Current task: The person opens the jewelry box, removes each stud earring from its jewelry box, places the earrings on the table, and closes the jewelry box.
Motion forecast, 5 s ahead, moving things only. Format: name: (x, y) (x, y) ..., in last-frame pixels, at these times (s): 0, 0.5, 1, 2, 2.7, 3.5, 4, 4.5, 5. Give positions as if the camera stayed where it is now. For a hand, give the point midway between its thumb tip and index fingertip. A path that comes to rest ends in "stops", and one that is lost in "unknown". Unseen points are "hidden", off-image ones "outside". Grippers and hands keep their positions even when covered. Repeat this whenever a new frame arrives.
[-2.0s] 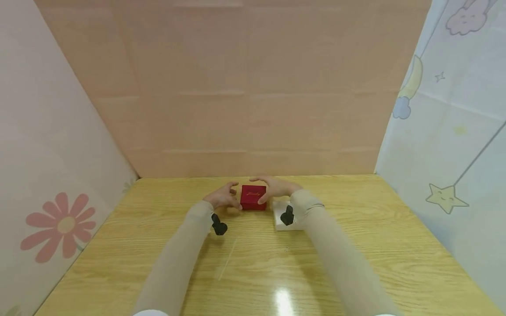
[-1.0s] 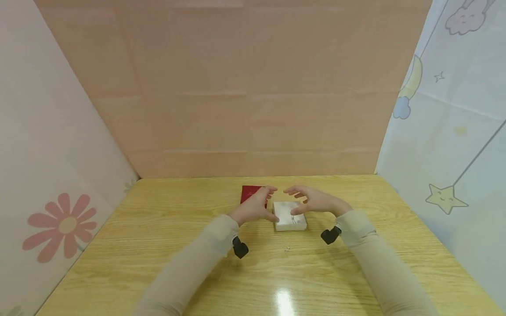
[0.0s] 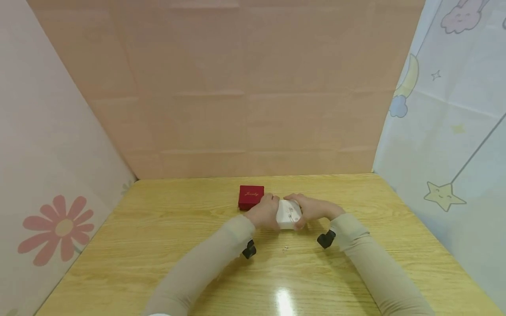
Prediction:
white jewelry box base with black insert: (287, 226) (275, 203) (270, 206) (267, 217) (266, 218) (270, 220) (273, 221) (268, 212) (270, 211)
white box lid with flower print: (288, 212) (275, 187) (270, 191) (268, 204) (267, 205) (269, 205) (273, 206) (277, 196) (295, 189)
left hand: (284, 218) (272, 192) (264, 194) (268, 208) (269, 210) stops
right hand: (294, 215) (282, 192) (278, 195) (262, 211) (262, 216) (265, 214) (269, 213) (275, 202) (292, 193)

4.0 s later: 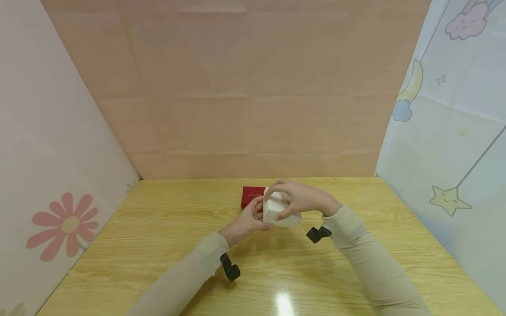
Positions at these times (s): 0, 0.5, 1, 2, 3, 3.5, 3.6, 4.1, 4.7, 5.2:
white jewelry box base with black insert: (279, 220) (274, 212) (276, 211) (275, 209) (273, 211) (263, 226) (262, 228) stops
white box lid with flower print: (279, 205) (283, 196) (301, 190) (310, 215) stops
pearl stud earring: hidden hidden (280, 206) (279, 205) (279, 207) (268, 223) (267, 225) (266, 226) stops
pearl stud earring: hidden (270, 205) (269, 206) (268, 205) (267, 207) (258, 221) (256, 222) (256, 224) stops
left hand: (275, 212) (272, 211) (272, 213) (270, 213) (268, 215) (258, 229) (257, 230) (255, 232) stops
right hand: (274, 213) (281, 202) (297, 193) (304, 218) (300, 204) stops

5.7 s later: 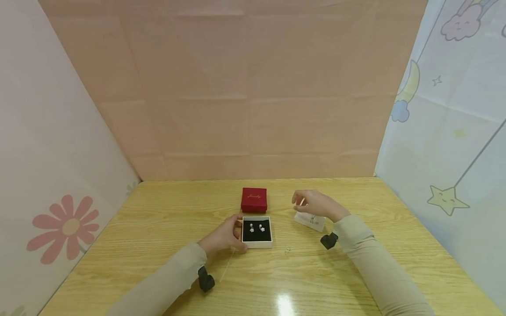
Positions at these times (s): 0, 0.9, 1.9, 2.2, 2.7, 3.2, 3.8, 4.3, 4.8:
pearl stud earring: (262, 228) (262, 228) (261, 229) (260, 230) (259, 229) (268, 217) (279, 237) stops
right hand: (299, 208) (265, 225) (263, 231) (263, 232) (263, 230) (272, 219) (285, 238) stops

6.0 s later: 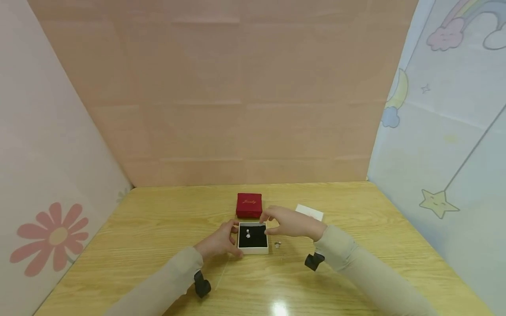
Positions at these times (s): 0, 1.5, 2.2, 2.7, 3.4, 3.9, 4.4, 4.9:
pearl stud earring: (248, 234) (251, 238) (250, 237) (254, 230) (277, 225) (279, 245) stops
right hand: (267, 231) (255, 240) (255, 237) (259, 231) (281, 227) (284, 243) (285, 245) (287, 246)

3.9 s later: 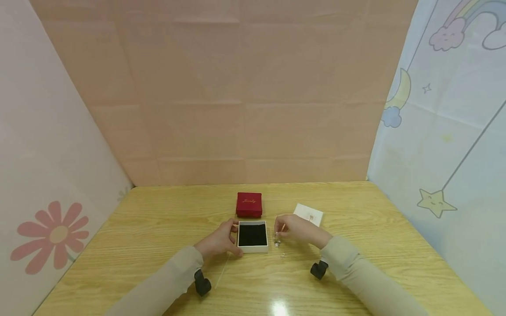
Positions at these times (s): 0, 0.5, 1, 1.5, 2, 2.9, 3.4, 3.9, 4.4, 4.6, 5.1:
white jewelry box base with black insert: (253, 237) (253, 237) (253, 237) (253, 237) (253, 237) (258, 211) stops
white box lid with flower print: (308, 215) (308, 215) (308, 215) (308, 215) (308, 215) (308, 215) (308, 215) (308, 215) (300, 220) (298, 218) (286, 184)
left hand: (245, 241) (245, 241) (245, 241) (245, 241) (245, 241) (249, 213) stops
right hand: (281, 238) (282, 240) (284, 242) (282, 239) (279, 229) (281, 233) (282, 230) (298, 214) (304, 220) (302, 218) (291, 189)

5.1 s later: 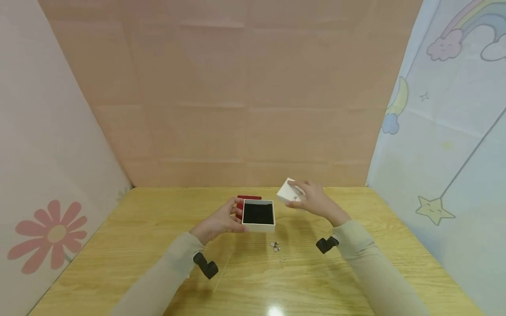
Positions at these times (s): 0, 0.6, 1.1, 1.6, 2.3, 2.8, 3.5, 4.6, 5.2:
white jewelry box base with black insert: (259, 215) (264, 220) (260, 222) (260, 224) (261, 229) (256, 237) (253, 256) stops
white box lid with flower print: (291, 192) (264, 199) (264, 205) (264, 209) (265, 214) (258, 223) (253, 241) stops
left hand: (250, 217) (256, 215) (255, 214) (256, 216) (257, 215) (251, 224) (245, 243) stops
right hand: (292, 195) (261, 204) (260, 213) (260, 216) (261, 221) (256, 231) (250, 248) stops

